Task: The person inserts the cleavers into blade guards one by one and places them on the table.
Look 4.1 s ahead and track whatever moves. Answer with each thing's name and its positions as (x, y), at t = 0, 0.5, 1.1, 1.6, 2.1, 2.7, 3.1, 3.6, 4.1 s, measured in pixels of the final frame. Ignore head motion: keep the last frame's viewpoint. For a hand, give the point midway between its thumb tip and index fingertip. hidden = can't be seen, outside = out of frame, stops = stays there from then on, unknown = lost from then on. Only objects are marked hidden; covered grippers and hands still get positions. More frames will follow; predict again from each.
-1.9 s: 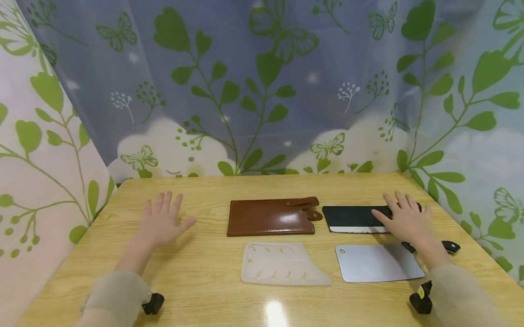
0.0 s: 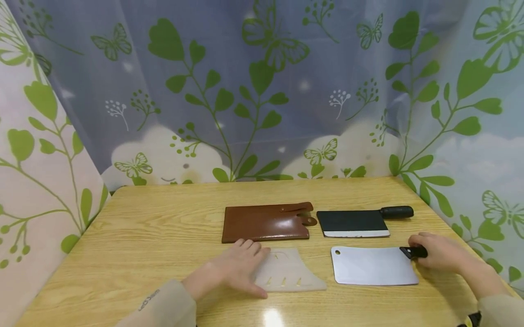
silver cleaver with black riveted handle: (383, 264) (372, 252) (354, 243) (334, 231) (328, 233) (326, 231) (324, 233) (324, 240) (328, 251)
translucent white plastic blade guard: (278, 270) (275, 271) (263, 257) (253, 249) (253, 248) (251, 249) (251, 248) (245, 246) (246, 254)
left hand: (269, 265) (266, 265) (252, 253) (242, 245) (241, 244) (241, 244) (242, 244) (236, 243) (235, 248)
right hand: (405, 251) (401, 244) (388, 237) (365, 229) (359, 227) (358, 227) (357, 229) (354, 232) (357, 239)

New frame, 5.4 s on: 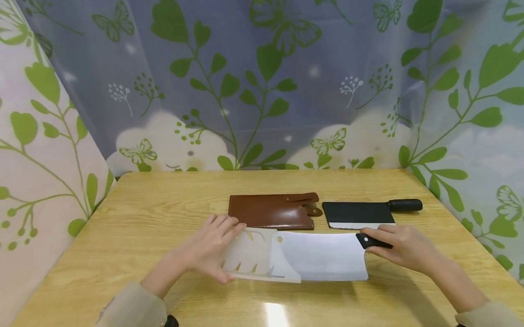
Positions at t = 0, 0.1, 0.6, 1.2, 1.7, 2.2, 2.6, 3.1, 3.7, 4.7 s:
silver cleaver with black riveted handle: (331, 255) (326, 258) (316, 258) (308, 256) (307, 258) (306, 260) (307, 258) (299, 258) (294, 259) (311, 259)
translucent white plastic blade guard: (253, 254) (255, 259) (257, 261) (262, 258) (260, 260) (263, 260) (265, 258) (278, 262) (285, 262) (302, 261)
left hand: (242, 247) (245, 248) (246, 250) (249, 249) (247, 252) (249, 252) (250, 250) (262, 253) (269, 254) (288, 256)
right hand: (359, 240) (356, 239) (347, 241) (340, 242) (339, 243) (338, 246) (340, 241) (332, 241) (325, 243) (343, 241)

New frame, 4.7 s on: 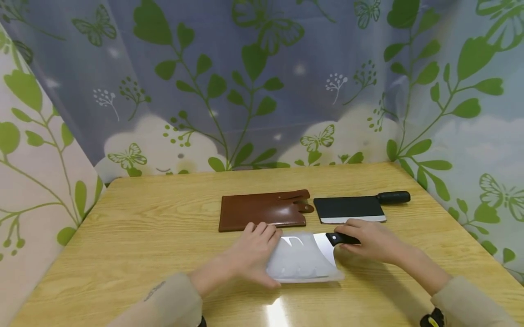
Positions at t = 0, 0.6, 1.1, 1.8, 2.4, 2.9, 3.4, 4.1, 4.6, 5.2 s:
black-bladed cleaver: (358, 208) (358, 208) (358, 208) (358, 208) (358, 208) (357, 210) (358, 212) (364, 217) (357, 214) (341, 210)
brown leather sheath: (264, 210) (264, 210) (264, 210) (264, 210) (264, 210) (263, 212) (263, 212) (258, 211) (248, 209) (247, 212)
left hand: (280, 253) (282, 255) (282, 257) (254, 219) (241, 203) (248, 210) (249, 211) (243, 210) (233, 208) (230, 211)
right hand: (334, 236) (334, 241) (331, 243) (350, 218) (376, 194) (375, 198) (381, 200) (393, 215) (388, 212) (371, 207)

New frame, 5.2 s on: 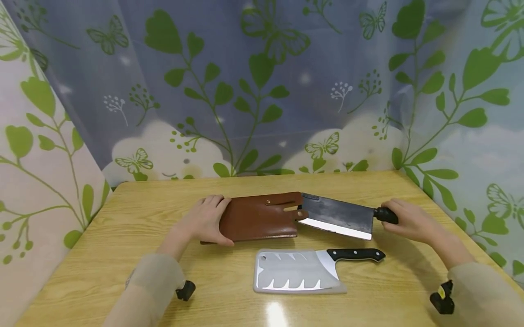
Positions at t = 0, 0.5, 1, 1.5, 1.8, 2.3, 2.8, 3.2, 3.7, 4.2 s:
black-bladed cleaver: (346, 217) (339, 222) (329, 225) (323, 223) (319, 225) (312, 230) (309, 230) (307, 230) (304, 231) (302, 230)
brown leather sheath: (251, 218) (255, 221) (264, 223) (268, 223) (272, 224) (281, 230) (280, 231) (278, 230) (276, 231) (273, 230)
left hand: (234, 217) (236, 218) (240, 220) (243, 221) (246, 223) (253, 226) (252, 227) stops
right hand: (376, 214) (367, 215) (356, 214) (346, 213) (345, 214) (338, 212) (336, 213) (338, 214) (335, 214) (331, 215)

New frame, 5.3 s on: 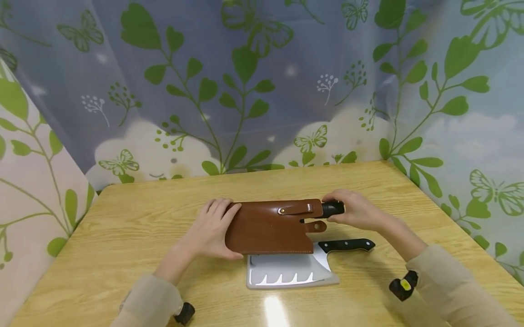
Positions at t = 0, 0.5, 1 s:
brown leather sheath: (270, 227) (275, 227) (281, 221)
left hand: (243, 226) (248, 226) (254, 220)

